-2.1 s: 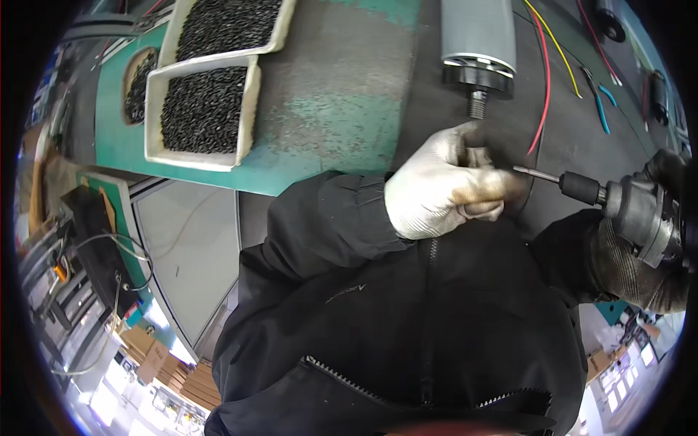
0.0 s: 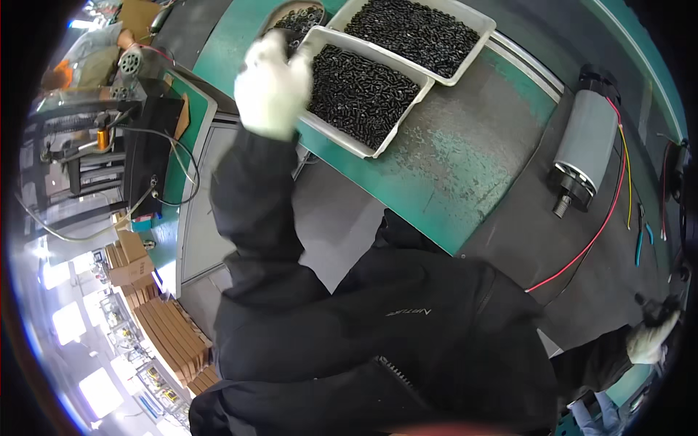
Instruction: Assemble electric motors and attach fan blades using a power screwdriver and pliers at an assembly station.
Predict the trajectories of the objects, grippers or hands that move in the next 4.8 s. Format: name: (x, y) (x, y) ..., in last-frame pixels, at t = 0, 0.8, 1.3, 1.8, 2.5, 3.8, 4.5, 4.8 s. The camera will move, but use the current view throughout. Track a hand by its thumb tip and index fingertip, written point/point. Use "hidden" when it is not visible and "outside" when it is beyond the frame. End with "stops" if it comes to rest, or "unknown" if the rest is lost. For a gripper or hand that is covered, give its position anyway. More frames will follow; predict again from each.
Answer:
power screwdriver: (658, 313) (671, 298) stops
blue-handled pliers: (641, 226) (641, 226) (647, 232) (649, 241) (643, 260) (668, 170) (662, 299) (645, 315)
grey electric motor with black fan: (586, 140) (586, 140) (586, 140) (586, 140) hidden (597, 144) (614, 247) (613, 255)
left hand: (306, 45)/(289, 40) (302, 27)/(295, 14) (273, 8)/(272, 9) outside (625, 223)/(630, 165) (632, 114)/(622, 95) (589, 319)/(674, 197) (583, 330)/(663, 274)

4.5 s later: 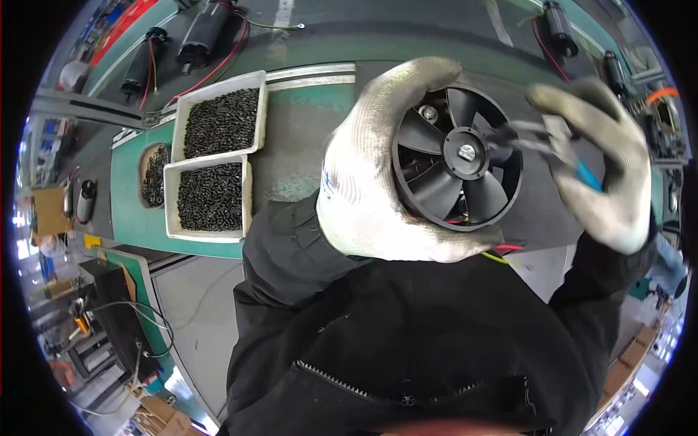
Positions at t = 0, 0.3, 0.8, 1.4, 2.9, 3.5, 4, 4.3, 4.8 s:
power screwdriver: (604, 124) (604, 124) (604, 124) (604, 124) (604, 124) (604, 124) (604, 124) (601, 120) (593, 197)
blue-handled pliers: (558, 144) (551, 175) (537, 101) hidden (518, 115) stops
grey electric motor with black fan: (458, 158) (462, 167) (455, 180) (472, 39) (503, 13) stops
grey electric motor with black fan: (204, 35) (204, 35) (204, 35) (204, 35) (259, 18) (388, 89) (411, 101) stops
left hand: (471, 239)/(441, 61) (479, 251)/(486, 137) (462, 273)/(462, 165) (414, 278)/(414, 247) (350, 232)/(349, 221) (228, 118)/(220, 107) (223, 99)/(218, 100) (227, 91)/(220, 90) (218, 97)/(208, 96)
right hand: (573, 164)/(544, 96) (600, 213)/(566, 140) (532, 114)/(539, 84) (472, 33)/(481, 25) (337, 36)/(359, 30) (431, 183)/(425, 162) (627, 150)/(637, 154) (593, 116)/(590, 95) (594, 195)/(587, 160)

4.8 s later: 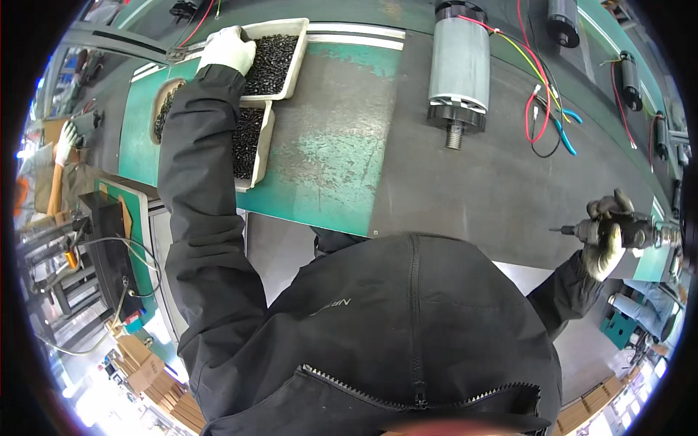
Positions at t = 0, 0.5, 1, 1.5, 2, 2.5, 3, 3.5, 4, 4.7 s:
power screwdriver: (619, 231) (616, 217) (625, 226) (602, 196) (551, 184) (552, 184) (531, 132) (501, 122) (572, 141) (572, 180)
grey electric motor with black fan: (459, 68) (459, 68) (459, 68) (459, 68) (459, 68) (459, 68) (458, 90) (462, 91) (443, 79) (443, 79)
left hand: (251, 38)/(240, 36) (249, 46)/(245, 41) (394, 127)/(424, 83) (448, 144)/(478, 159) (458, 162)/(465, 181) (466, 166)/(471, 212) (456, 148)/(458, 150) (464, 147)/(467, 147) (429, 144)/(439, 156) (222, 112)/(216, 114)
right hand: (615, 229)/(617, 192) (609, 206)/(613, 176) (673, 275)/(681, 220) (663, 250)/(664, 191) (630, 213)/(628, 166) (624, 228)/(625, 189) (603, 154)/(597, 107) (581, 139)/(580, 95) (625, 142)/(604, 109) (607, 178)/(600, 158)

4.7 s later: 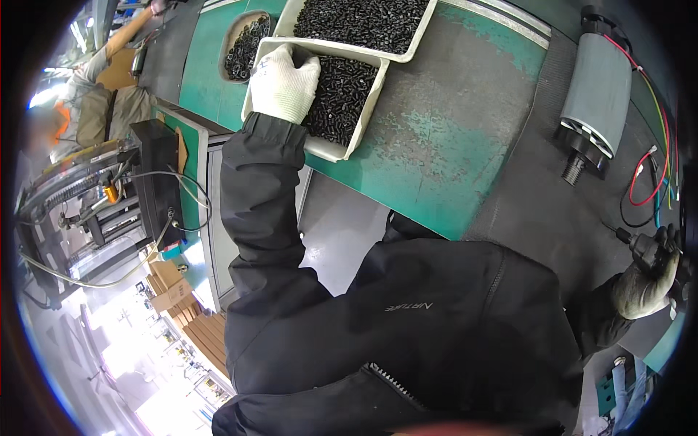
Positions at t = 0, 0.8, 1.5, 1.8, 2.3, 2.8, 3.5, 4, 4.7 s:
power screwdriver: (651, 253) (653, 254) hidden (659, 334) (659, 311) (656, 256) (652, 209) hidden hidden
grey electric motor with black fan: (597, 93) (597, 93) (597, 93) (597, 93) (597, 93) (597, 93) (591, 113) (594, 106) (598, 93)
left hand: (312, 56)/(304, 58) (286, 61)/(280, 57) (569, 210)/(592, 207) (578, 219)/(598, 231) (587, 218)/(581, 219) (568, 190)/(571, 216) (568, 164)/(576, 176) (573, 182)/(564, 165) (236, 74)/(230, 70)

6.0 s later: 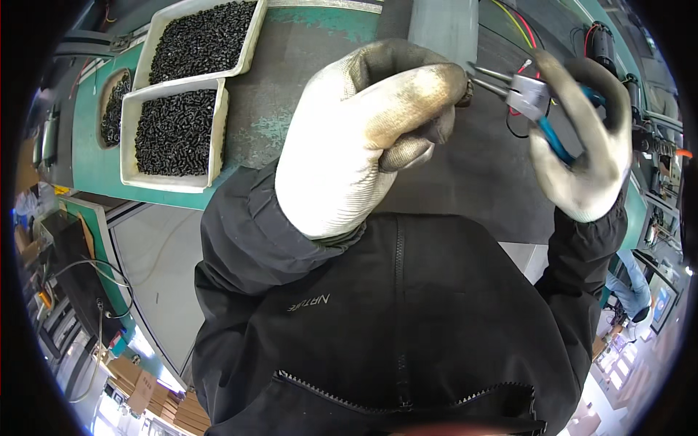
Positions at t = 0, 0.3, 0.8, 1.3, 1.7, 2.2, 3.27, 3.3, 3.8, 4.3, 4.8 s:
blue-handled pliers: (529, 98) (531, 112) (518, 94) (516, 24) (628, 136) (634, 155) (554, 112) stops
grey electric motor with black fan: (445, 27) (445, 27) (445, 27) (445, 42) (531, 123) (519, 141) outside outside outside stops
grey electric motor with black fan: hidden hidden hidden outside outside outside outside outside outside outside (433, 34)
left hand: (439, 68)/(458, 78) (429, 66)/(444, 74) (432, 56)/(442, 66) outside (532, 212)/(578, 5) (525, 224)/(563, 130) (475, 234)/(477, 215) (477, 235)/(478, 216) (466, 233)/(476, 230) (485, 223)/(486, 211) (318, 143)/(309, 121)
right hand: (557, 127)/(553, 61) (550, 139)/(551, 68) (550, 121)/(536, 54) (520, 35)/(505, 25) (638, 188)/(623, 101) (625, 147)/(621, 81) outside outside outside outside (426, 126)/(440, 136)

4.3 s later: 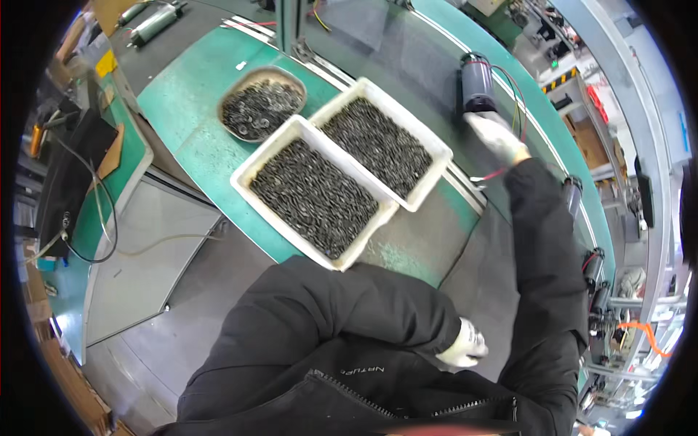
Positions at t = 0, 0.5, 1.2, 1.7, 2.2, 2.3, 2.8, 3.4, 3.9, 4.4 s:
power screwdriver: (600, 324) (600, 324) (600, 324) (595, 326) (598, 340) (592, 340) (578, 337) (559, 323) (550, 318) (543, 316)
grey electric motor with black fan: (477, 85) (506, 243) (505, 251) (505, 251) (505, 251) (505, 251) (505, 251) (494, 262) stops
left hand: (473, 362)/(474, 355) (431, 282)/(430, 266) (351, 114)/(348, 100) (362, 114)/(361, 102) (399, 134)/(398, 122) (459, 198)/(462, 184) (509, 301)/(500, 303) (470, 288)/(468, 297) (460, 286)/(470, 300) (458, 287)/(468, 301)
right hand: (467, 118)/(469, 120) (471, 293)/(473, 301) (593, 326)/(598, 327) (580, 315)/(589, 302) (594, 343)/(606, 317) (605, 341)/(617, 315) (598, 345)/(611, 321) (568, 321)/(576, 300) (564, 306)/(575, 288) (555, 312)/(568, 290)

